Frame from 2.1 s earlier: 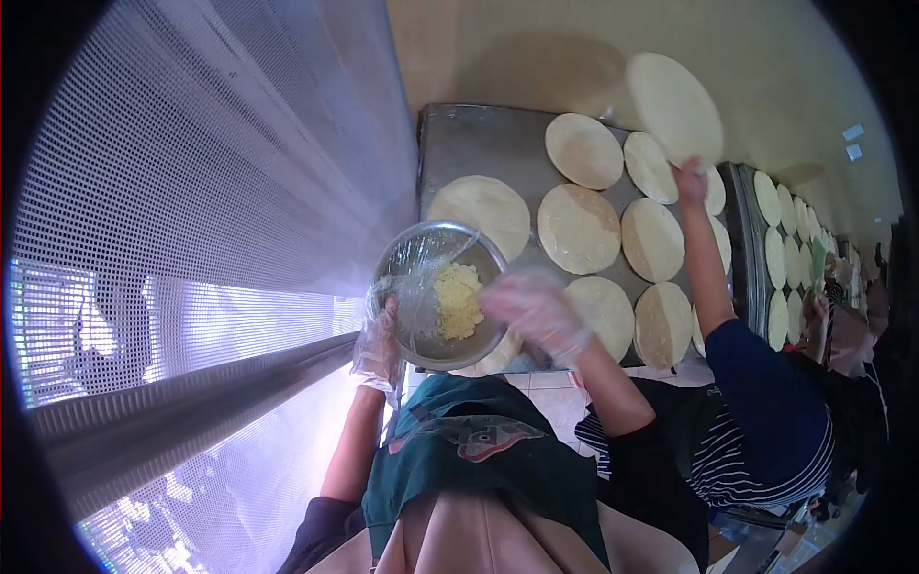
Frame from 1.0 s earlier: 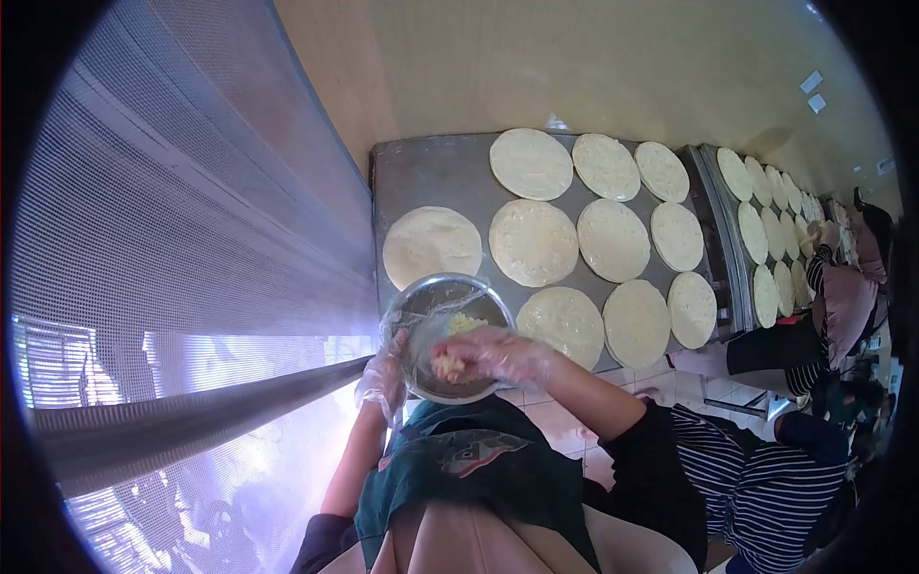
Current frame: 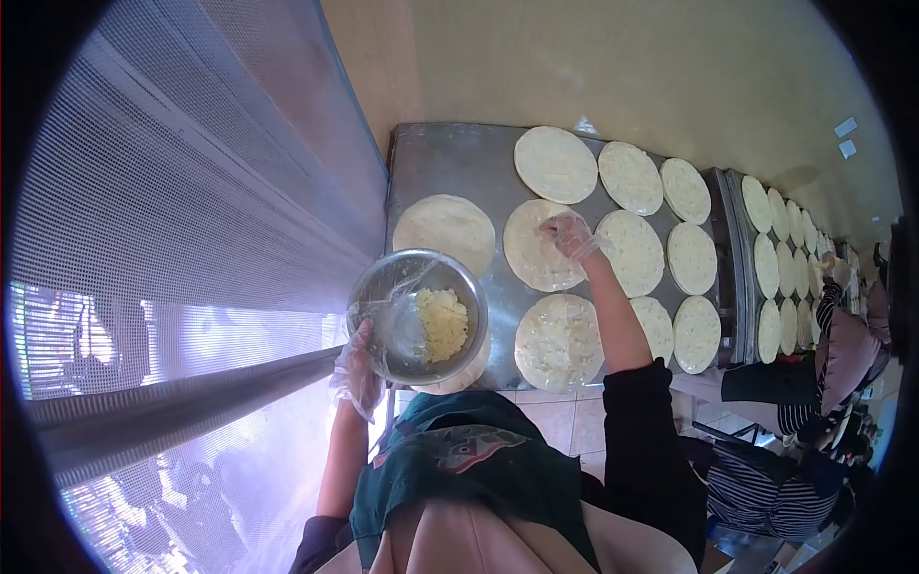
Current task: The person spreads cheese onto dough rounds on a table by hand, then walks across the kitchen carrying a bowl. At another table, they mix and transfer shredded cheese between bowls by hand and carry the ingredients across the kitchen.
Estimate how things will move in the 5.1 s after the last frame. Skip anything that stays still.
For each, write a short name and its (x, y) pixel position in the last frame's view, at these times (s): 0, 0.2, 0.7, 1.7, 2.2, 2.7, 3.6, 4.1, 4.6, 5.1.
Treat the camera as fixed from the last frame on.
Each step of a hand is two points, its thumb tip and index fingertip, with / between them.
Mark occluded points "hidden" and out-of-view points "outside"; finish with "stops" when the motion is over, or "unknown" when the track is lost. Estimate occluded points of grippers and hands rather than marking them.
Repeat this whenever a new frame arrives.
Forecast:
left hand: (367, 324)/(378, 315) (367, 325)/(381, 317) (370, 324)/(380, 313) (368, 313)/(375, 303) (380, 307)/(384, 301) (384, 308)/(394, 306) (357, 314)/(367, 309) stops
right hand: (547, 232)/(542, 232) (548, 240)/(546, 240) (562, 240)/(562, 236) (583, 256)/(583, 254) (445, 356)/(439, 351) (446, 350)/(433, 348) (539, 226)/(534, 225) (533, 243)/(530, 237) (512, 227)/(506, 225) (511, 235)/(505, 235)

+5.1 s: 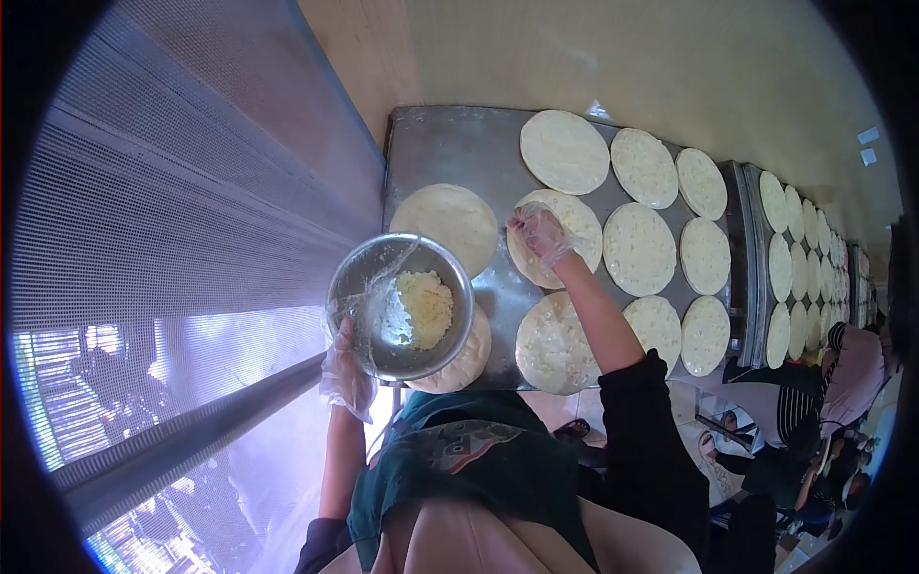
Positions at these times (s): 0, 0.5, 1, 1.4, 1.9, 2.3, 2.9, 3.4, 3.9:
steel bowl of shredded cheese: (401, 307) (398, 306) (401, 303) (402, 300) (388, 292) (400, 280) (375, 277) (356, 275) (352, 313)
cheese-topped dough round: (560, 342) (560, 342) (560, 342) (560, 342) (560, 342) (560, 342) (557, 346) (525, 293) (442, 146)
right hand: (518, 226)/(512, 226) (589, 192)/(582, 191) (559, 198)/(544, 189) (511, 266)/(504, 257) (604, 391)/(597, 392) (597, 404)/(574, 392) (573, 377)/(587, 349) (572, 320)/(560, 285) (496, 164)/(464, 144)

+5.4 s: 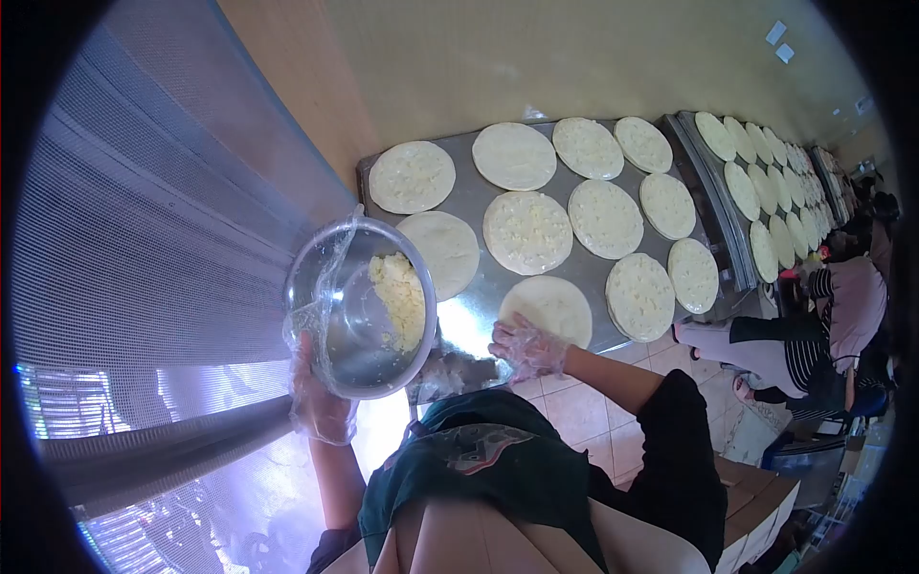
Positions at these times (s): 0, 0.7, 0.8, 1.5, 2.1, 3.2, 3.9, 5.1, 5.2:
steel bowl of shredded cheese: (360, 307) (361, 303) (361, 303) (361, 301) (368, 291) (360, 292) (359, 298) (362, 356) (363, 352)
plain dough round: (546, 319) (565, 303) (565, 303) (565, 303) (565, 303) hidden hidden hidden hidden
plain dough round: (435, 255) (435, 255) (435, 255) (432, 282) (562, 336) (558, 326) stops
cheese-topped dough round: (527, 231) (527, 231) (527, 231) (527, 231) (527, 231) (527, 231) (500, 240) (418, 247) (418, 247)
left hand: (302, 336)/(327, 321) (299, 335)/(326, 319) (299, 337)/(328, 321) (304, 334)/(334, 316) (301, 324)/(336, 306) (299, 327)/(328, 305) (297, 331)/(327, 313) (300, 383)/(325, 370) (299, 381)/(326, 368)
right hand: (512, 382)/(492, 348) (569, 193)/(561, 192) (550, 188)/(547, 184) (444, 273)/(453, 249) (580, 301)/(589, 284) (575, 224)/(581, 221) (535, 212)/(538, 211) (497, 250)/(500, 251) (524, 205)/(522, 210)

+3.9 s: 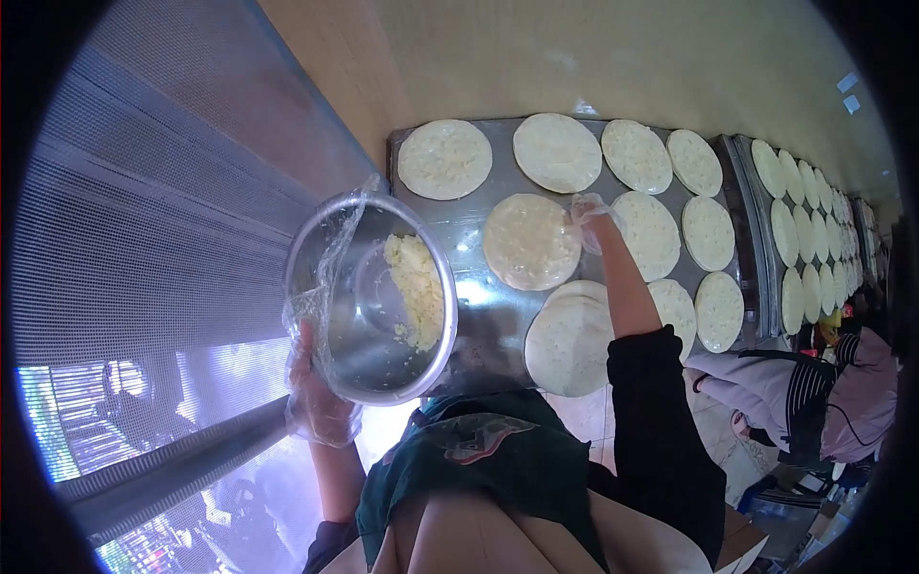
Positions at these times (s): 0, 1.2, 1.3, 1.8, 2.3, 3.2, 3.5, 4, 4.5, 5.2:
steel bowl of shredded cheese: (370, 297) (368, 353) (369, 349) (369, 334) (379, 312) (414, 327) (421, 359) (440, 315) (451, 247) (442, 207)
cheese-topped dough round: (531, 241) (442, 243) stops
left hand: (302, 326)/(336, 308) (302, 373)/(329, 361) (300, 372)/(329, 360) (310, 358)/(335, 345) (314, 337)/(343, 326) (357, 323)/(377, 312) (365, 338)/(382, 330) (377, 298)/(389, 296) (397, 237)/(405, 242) (388, 210)/(397, 217)
right hand: (573, 215)/(576, 213) (528, 248)/(530, 248) (563, 207)/(560, 211) (586, 170)/(577, 168) (578, 172)/(563, 157) (413, 369)/(413, 360) (423, 409)/(421, 402) (430, 373)/(430, 366) (461, 308)/(456, 299) (557, 115)/(550, 112)

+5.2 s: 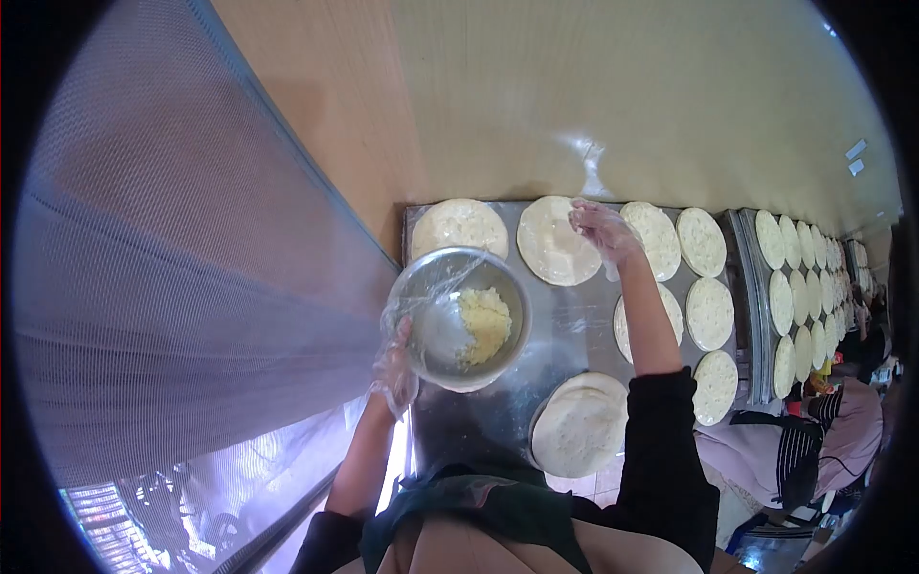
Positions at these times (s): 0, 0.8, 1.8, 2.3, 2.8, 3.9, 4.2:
steel bowl of shredded cheese: (459, 317) (432, 330) (432, 341) stops
left hand: (405, 323)/(410, 320) (377, 337)/(395, 334) (375, 348)/(387, 344) (378, 354)/(389, 346) (379, 356)/(391, 350) (381, 351)/(389, 346) (387, 347)/(388, 337)
right hand: (579, 213)/(570, 205) (541, 214)/(538, 210) (563, 260)/(561, 258) (589, 250)/(590, 252) (594, 225)/(591, 228) (566, 199)/(568, 199) (473, 357)/(468, 352)

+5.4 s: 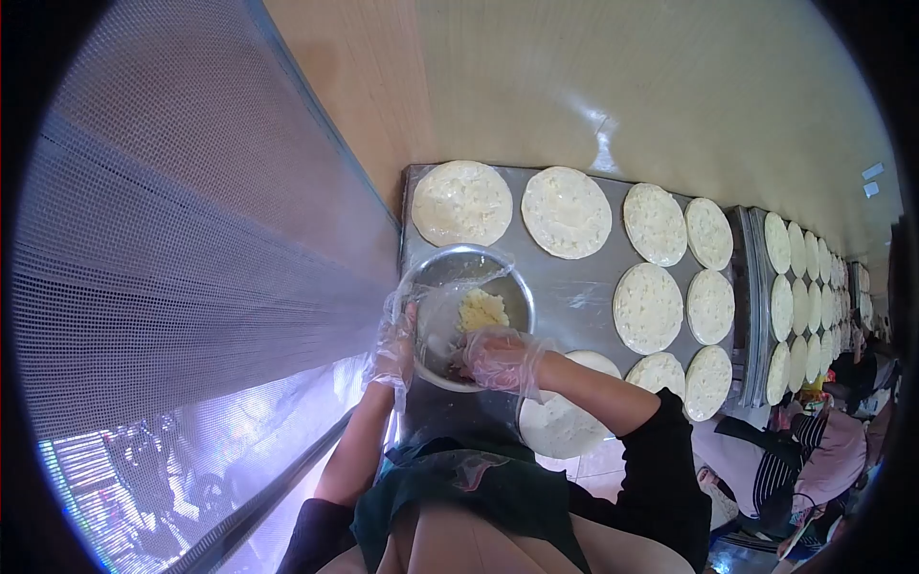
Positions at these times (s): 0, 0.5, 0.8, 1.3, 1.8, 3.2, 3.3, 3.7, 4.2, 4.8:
steel bowl of shredded cheese: (464, 317) (479, 312) (490, 273) (468, 276) (452, 282) (442, 292) stops
left hand: (415, 306)/(408, 295) (423, 296)/(425, 291) (441, 271)/(441, 263) (417, 278)/(423, 275) (398, 290)/(406, 288) (386, 301)/(395, 298) stops
right hand: (468, 367)/(463, 356) (479, 366)/(467, 361) (550, 250)/(529, 244) (586, 212)/(580, 211) (592, 200)/(591, 203) (564, 195)/(563, 196) (563, 196)/(562, 197) (553, 187)/(550, 189) (567, 188)/(572, 193) (569, 206)/(571, 209)

